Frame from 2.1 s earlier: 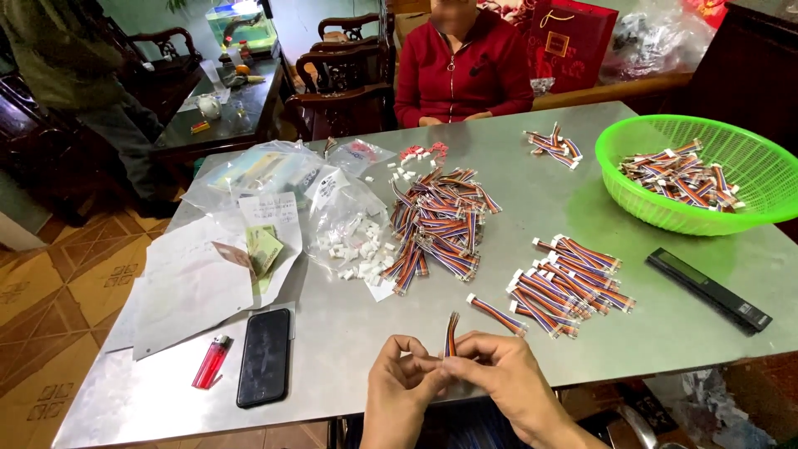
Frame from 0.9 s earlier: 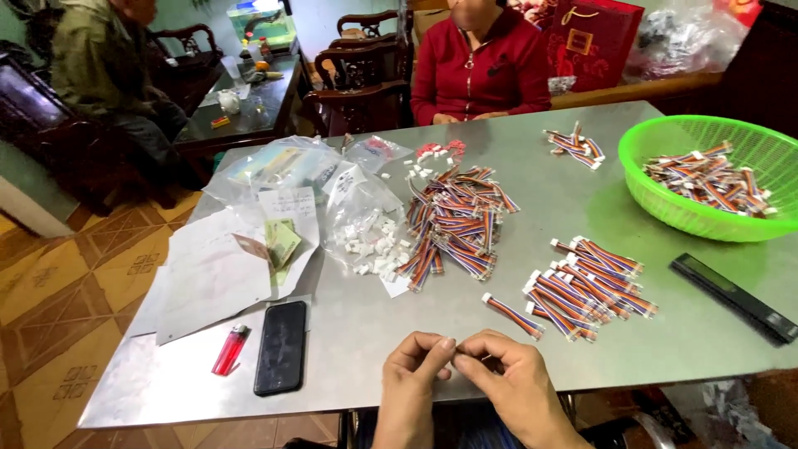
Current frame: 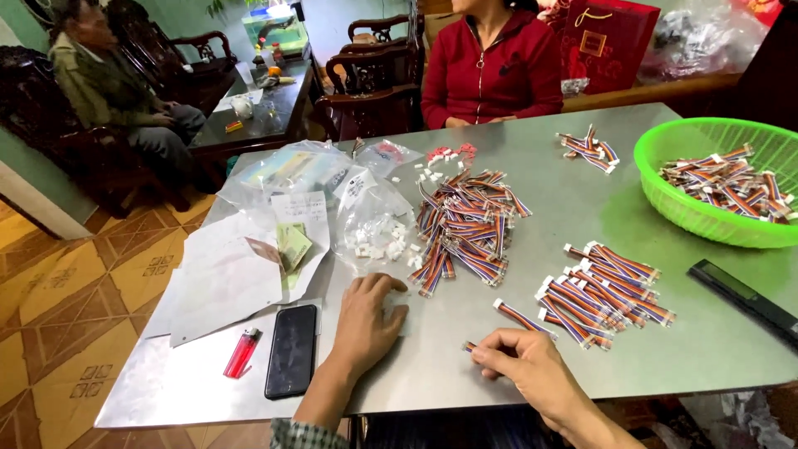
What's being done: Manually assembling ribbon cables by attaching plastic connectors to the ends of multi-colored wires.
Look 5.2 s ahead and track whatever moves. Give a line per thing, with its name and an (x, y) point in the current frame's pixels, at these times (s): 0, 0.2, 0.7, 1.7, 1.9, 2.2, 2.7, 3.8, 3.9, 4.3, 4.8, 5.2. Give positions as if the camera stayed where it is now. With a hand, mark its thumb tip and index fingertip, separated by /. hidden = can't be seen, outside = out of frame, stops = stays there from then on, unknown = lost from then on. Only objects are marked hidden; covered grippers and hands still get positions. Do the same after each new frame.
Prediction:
multicolored ribbon cable: (475, 349) (476, 348) (474, 349) (475, 353) (479, 349) (477, 348) (474, 348) (461, 360) (461, 360) (465, 363) stops
small white paper slip: (399, 318) (398, 324) (386, 322) (381, 299) (319, 268) hidden hidden hidden hidden hidden hidden hidden
white plastic connector: hidden hidden hidden hidden (431, 326) (436, 335) (445, 350) (453, 353) (453, 353) (456, 358) stops
left hand: (400, 309)/(404, 292) (386, 302)/(391, 287) (395, 329)/(375, 326) (369, 280)/(375, 280) (310, 262)/(310, 259) (424, 335)/(421, 315) (449, 354)/(451, 344) (450, 347)/(462, 340) (450, 347)/(462, 340) (453, 352)/(463, 348) (455, 361)/(464, 351) (456, 362)/(467, 356)
right hand: (474, 352)/(477, 364) (475, 352)/(478, 363) (474, 354)/(477, 365) (475, 356)/(477, 367) (475, 353)/(478, 361) (475, 352)/(478, 362) (474, 352)/(478, 365) (466, 360)/(463, 372) (466, 359)/(463, 371) (469, 361)/(476, 382) (471, 364)/(474, 378) (468, 365)/(472, 375)

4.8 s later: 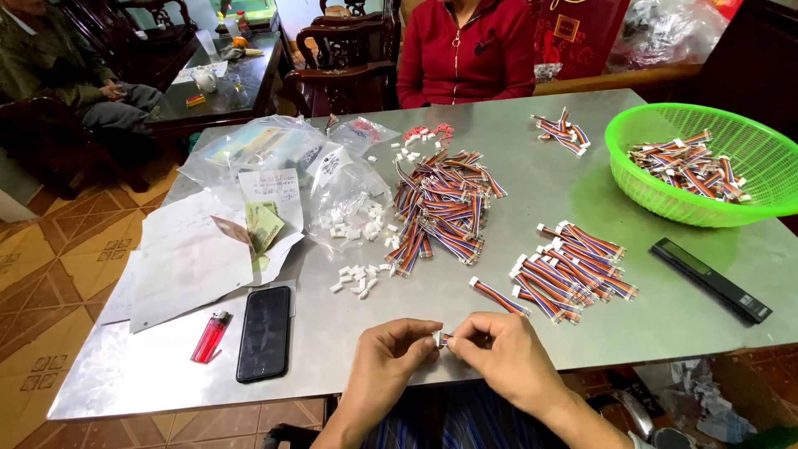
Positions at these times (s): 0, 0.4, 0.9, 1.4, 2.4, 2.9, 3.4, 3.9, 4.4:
multicolored ribbon cable: (448, 339) (447, 340) (448, 341) (441, 340) (440, 336) (504, 300) (522, 297) (558, 292) (558, 292)
multicolored ribbon cable: (499, 298) (499, 298) (499, 298) (499, 298) (499, 298) (515, 275) hidden hidden hidden
multicolored ribbon cable: hidden hidden hidden hidden hidden hidden hidden (456, 311) (457, 347)
white plastic connector: (438, 338) (438, 341) (438, 340) (434, 340) (474, 308) (491, 295) (511, 293) (532, 272) (532, 272)
left hand: (434, 339)/(443, 329) (435, 339)/(446, 334) (434, 339)/(444, 331) (428, 338)/(440, 331) (434, 328)/(436, 342) (415, 276)/(405, 263) (394, 263)/(398, 241) (457, 334)/(436, 303) (461, 374)/(441, 324)
right hand: (450, 341)/(453, 354) (446, 342)/(451, 352) (443, 346)/(446, 357) (443, 343)/(442, 345) (436, 340)/(448, 359) (498, 302)/(499, 305) (515, 302)/(526, 288) (448, 332)/(447, 334) (446, 334)/(460, 350)

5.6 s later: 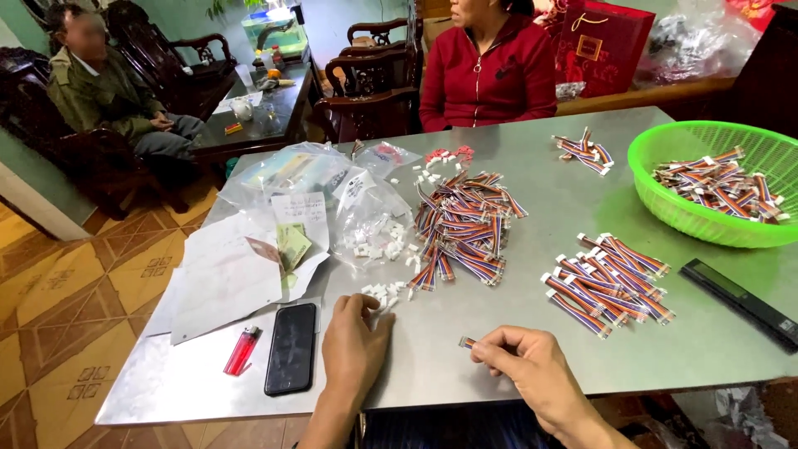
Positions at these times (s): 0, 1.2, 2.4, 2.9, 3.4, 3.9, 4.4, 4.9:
multicolored ribbon cable: (473, 344) (472, 344) (463, 357) stops
left hand: (390, 316)/(377, 311) (448, 347)/(450, 345) (452, 346)/(462, 344) (455, 359)/(463, 346) (452, 355)/(459, 349) (453, 357)/(461, 349) (454, 357)/(463, 348) (449, 356)/(457, 350)
right hand: (476, 348)/(474, 360) (473, 345)/(474, 359) (471, 356)/(471, 374) (473, 361)/(476, 377) (465, 357)/(461, 369) (467, 359)/(466, 368) (464, 363)/(470, 375) (460, 366)/(460, 369)

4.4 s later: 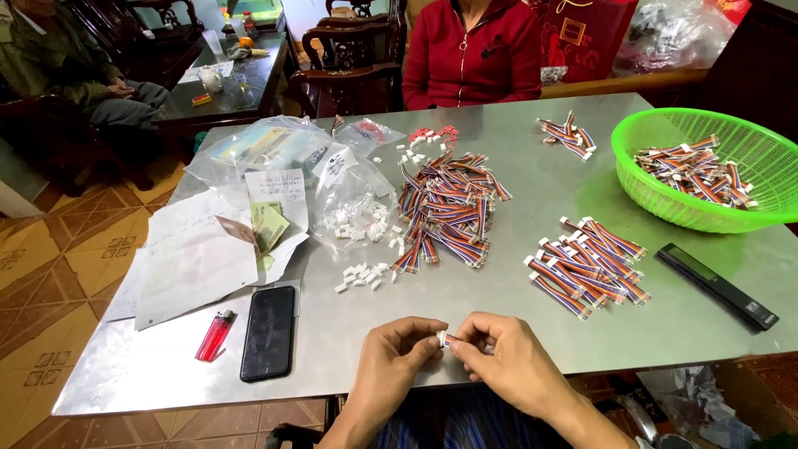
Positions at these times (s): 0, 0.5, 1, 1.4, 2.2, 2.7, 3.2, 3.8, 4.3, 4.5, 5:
multicolored ribbon cable: (453, 340) (447, 342) (447, 336) (447, 343) (535, 293) hidden hidden hidden (546, 320) stops
multicolored ribbon cable: hidden hidden hidden hidden hidden hidden (411, 280) (438, 302) (454, 319) (457, 322) (459, 358)
white plastic connector: (441, 338) (437, 338) (440, 340) (442, 342) (521, 286) (516, 302) stops
bunch of ribbon cables: hidden hidden (464, 247) (464, 247) (464, 247) (464, 247) (447, 267) (455, 268) stops
left hand: (438, 339)/(448, 330) (433, 338)/(442, 331) (445, 334)/(447, 346) (439, 330)/(439, 346) (440, 263)/(403, 256) (447, 302)/(430, 267) (447, 331)/(429, 297) (429, 306)/(429, 302) (452, 340)/(451, 348) (456, 353)/(456, 360) (450, 364)/(451, 357)
right hand: (449, 345)/(455, 357) (445, 348)/(445, 351) (447, 342)/(445, 356) (445, 342)/(446, 354) (524, 295)/(531, 306) (501, 272)/(500, 250) (463, 268)/(465, 262) (480, 293)/(464, 288) (446, 340)/(445, 342) (448, 340)/(451, 349) (447, 348)/(464, 363)

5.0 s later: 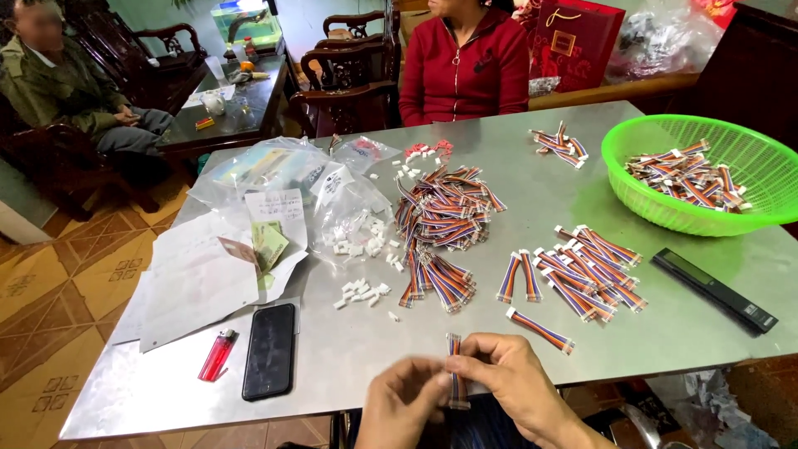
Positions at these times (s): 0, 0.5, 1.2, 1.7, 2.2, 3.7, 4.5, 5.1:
multicolored ribbon cable: (456, 372) (461, 390) (463, 391) (443, 357) (457, 343) (446, 354) (446, 362) (453, 361)
white plastic connector: (394, 316) (394, 316) (394, 316) (394, 316) (394, 316) (436, 350) (439, 355) (443, 357)
left hand: (448, 378)/(450, 371) (451, 360)/(446, 364) (450, 359)/(444, 359) (440, 346)/(435, 359) (416, 316)/(382, 318) (433, 344)/(437, 341) (437, 358)/(443, 353) (440, 358)/(446, 352)
right hand: (444, 362)/(461, 377) (447, 375)/(465, 388) (447, 371)/(468, 386) (444, 361)/(444, 375) (456, 348)/(460, 360) (449, 355)/(447, 367) (449, 363)/(450, 375) (450, 367)/(454, 376)

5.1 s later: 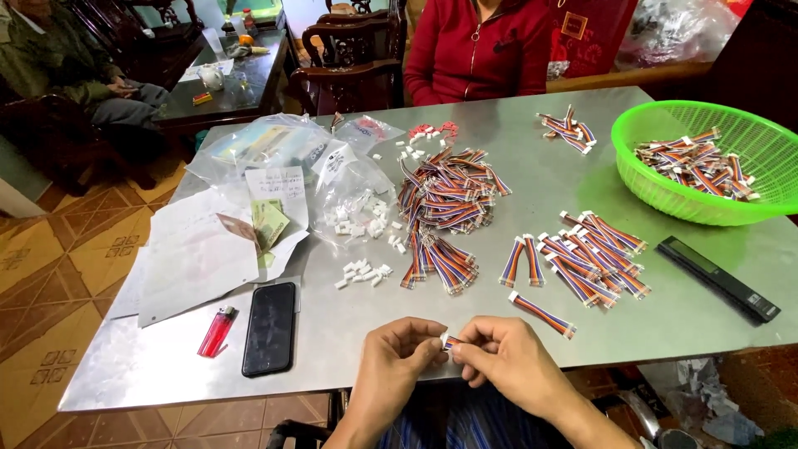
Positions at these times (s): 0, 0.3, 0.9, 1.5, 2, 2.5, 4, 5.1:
multicolored ribbon cable: (455, 344) (450, 344) (448, 338) (448, 338) (529, 287) (536, 298) stops
multicolored ribbon cable: hidden hidden hidden hidden hidden (414, 255) (458, 353) (447, 334)
white plastic connector: (445, 339) (441, 340) hidden hidden (512, 284) hidden (500, 293) (500, 293)
left hand: (442, 340)/(447, 335) (438, 339)/(444, 334) (441, 333)/(444, 344) (437, 329)/(441, 344) (471, 283)/(433, 284) (407, 280)/(405, 277) (448, 359)/(437, 332) (446, 326)/(442, 340)
right hand: (451, 350)/(455, 359) (448, 348)/(449, 357) (449, 343)/(448, 357) (444, 341)/(450, 358) (513, 287)/(521, 287) (455, 319)/(454, 282) (447, 340)/(464, 353) (447, 335)/(447, 349)

